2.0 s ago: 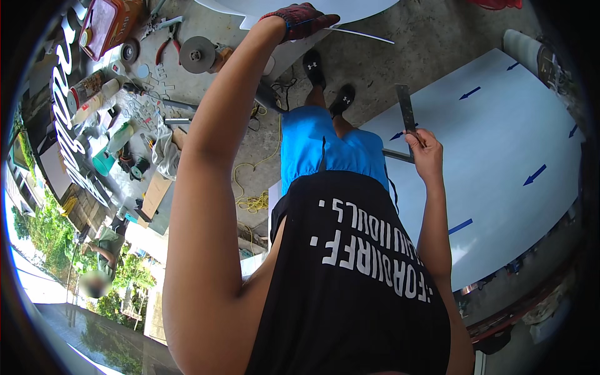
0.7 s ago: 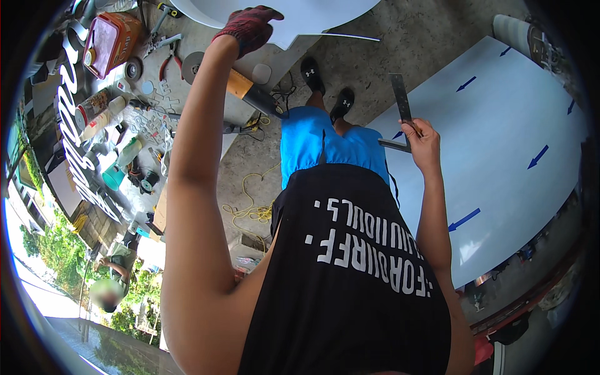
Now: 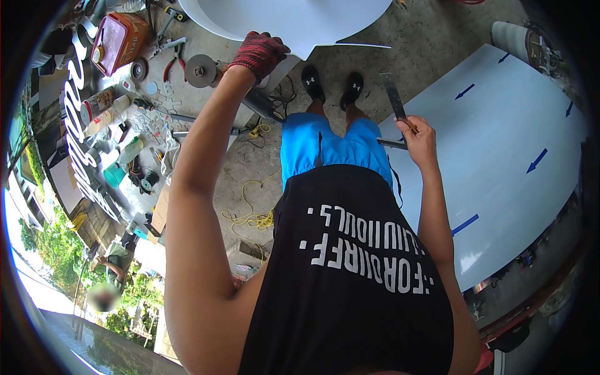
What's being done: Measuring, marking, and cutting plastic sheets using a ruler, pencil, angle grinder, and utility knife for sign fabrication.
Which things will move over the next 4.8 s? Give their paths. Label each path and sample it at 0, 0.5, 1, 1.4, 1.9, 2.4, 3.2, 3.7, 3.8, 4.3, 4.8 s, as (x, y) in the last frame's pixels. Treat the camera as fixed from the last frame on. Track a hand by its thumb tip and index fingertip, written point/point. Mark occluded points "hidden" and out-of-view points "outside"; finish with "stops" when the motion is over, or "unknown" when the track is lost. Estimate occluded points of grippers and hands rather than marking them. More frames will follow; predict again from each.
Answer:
metal L-shaped try square: (399, 111) (411, 111) (409, 110) (405, 113) (386, 104) (333, 81) (327, 76) stops
yellow pencil: hidden (425, 127) (422, 125) (418, 128) (393, 115) (356, 65) stops
left hand: (282, 56)/(284, 52) (335, 44)/(326, 40) (328, 47)/(324, 45) (336, 48)/(328, 45) (336, 48)/(328, 42) (329, 49)/(323, 45) stops
right hand: (399, 122)/(399, 121) (412, 120)/(411, 120) (411, 120)/(411, 120) (406, 123)/(406, 120) (382, 112)/(380, 112) (339, 64)/(331, 55) (335, 57)/(328, 49) stops

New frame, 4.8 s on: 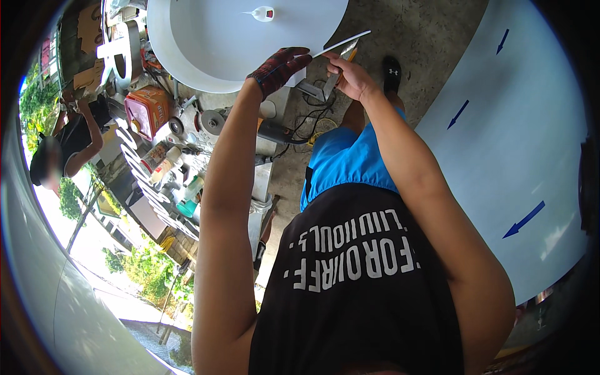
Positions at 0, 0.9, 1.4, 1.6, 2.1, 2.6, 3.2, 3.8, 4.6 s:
right hand: (332, 58)/(319, 54) (331, 60)/(319, 54) (332, 58)/(321, 53) (332, 59)/(323, 55) (336, 60)/(326, 55) (337, 58)/(326, 53) (337, 59)/(333, 58) (337, 60)/(331, 57) (334, 60)/(324, 54)

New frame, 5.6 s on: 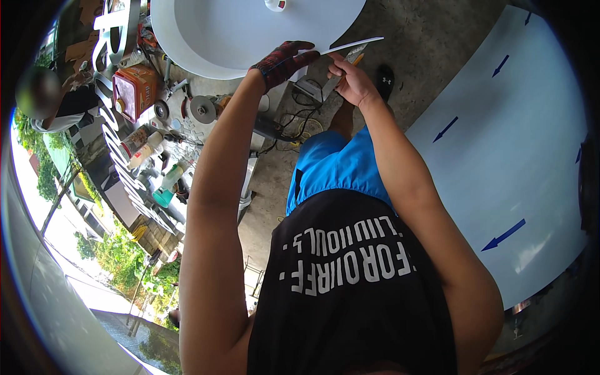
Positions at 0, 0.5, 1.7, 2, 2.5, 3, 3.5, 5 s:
right hand: (336, 60)/(326, 54) (336, 60)/(326, 54) (338, 61)/(327, 55) (339, 62)/(329, 56) (340, 62)/(340, 64) (339, 63)/(339, 64) (340, 63)/(337, 61) (336, 60)/(326, 54)

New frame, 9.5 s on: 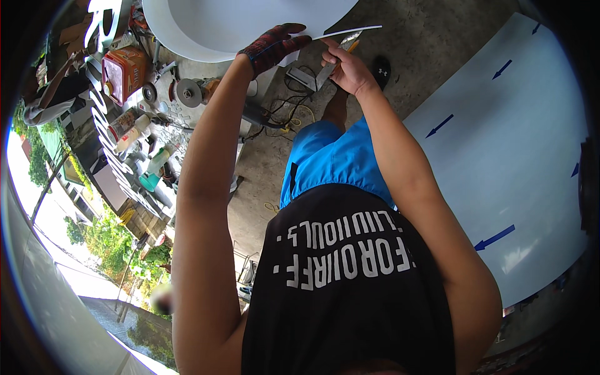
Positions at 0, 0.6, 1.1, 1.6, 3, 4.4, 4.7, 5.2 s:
metal L-shaped try square: (325, 73) (333, 74) (373, 81) (413, 100) (345, 13) (330, 17) stops
yellow pencil: (353, 47) (356, 51) (379, 83) (435, 84) (363, 32) (351, 27) stops
left hand: (309, 41)/(302, 29) (307, 39)/(302, 28) (307, 41)/(301, 28) (353, 134)/(364, 105) (316, 19)/(323, 15) (302, 32)/(313, 14) (303, 34)/(315, 15) (308, 39)/(320, 18)
right hand: (330, 47)/(318, 39) (334, 53)/(321, 43) (360, 84)/(347, 76) (414, 83)/(391, 73) (344, 24)/(348, 23) (335, 22)/(335, 14) stops

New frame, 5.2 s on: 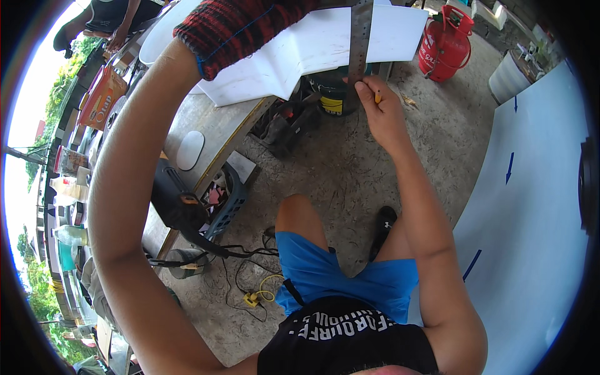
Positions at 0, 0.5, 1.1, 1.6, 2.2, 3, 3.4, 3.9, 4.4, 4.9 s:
metal L-shaped try square: (360, 39) (358, 39) (356, 38) (355, 37) (359, 38) (361, 20) (363, 14) (363, 13) (362, 22) (359, 36)
yellow pencil: (378, 97) (377, 96) (446, 131) (401, 108) (414, 104) (375, 79) (369, 67) (365, 65) (359, 84) (354, 109)
left hand: outside outside (314, 3)/outside (309, 2)/outside (315, 5)/outside (311, 8)/outside (313, 4)/outside (311, 2)/outside outside outside
right hand: (357, 83)/(356, 81) (356, 83)/(354, 82) (444, 107)/(418, 102) (380, 99)/(384, 74) (402, 116)/(406, 76) (362, 76)/(355, 55) (354, 64)/(347, 44) (349, 68)/(343, 46) (346, 83)/(342, 64) (344, 109)/(340, 91)

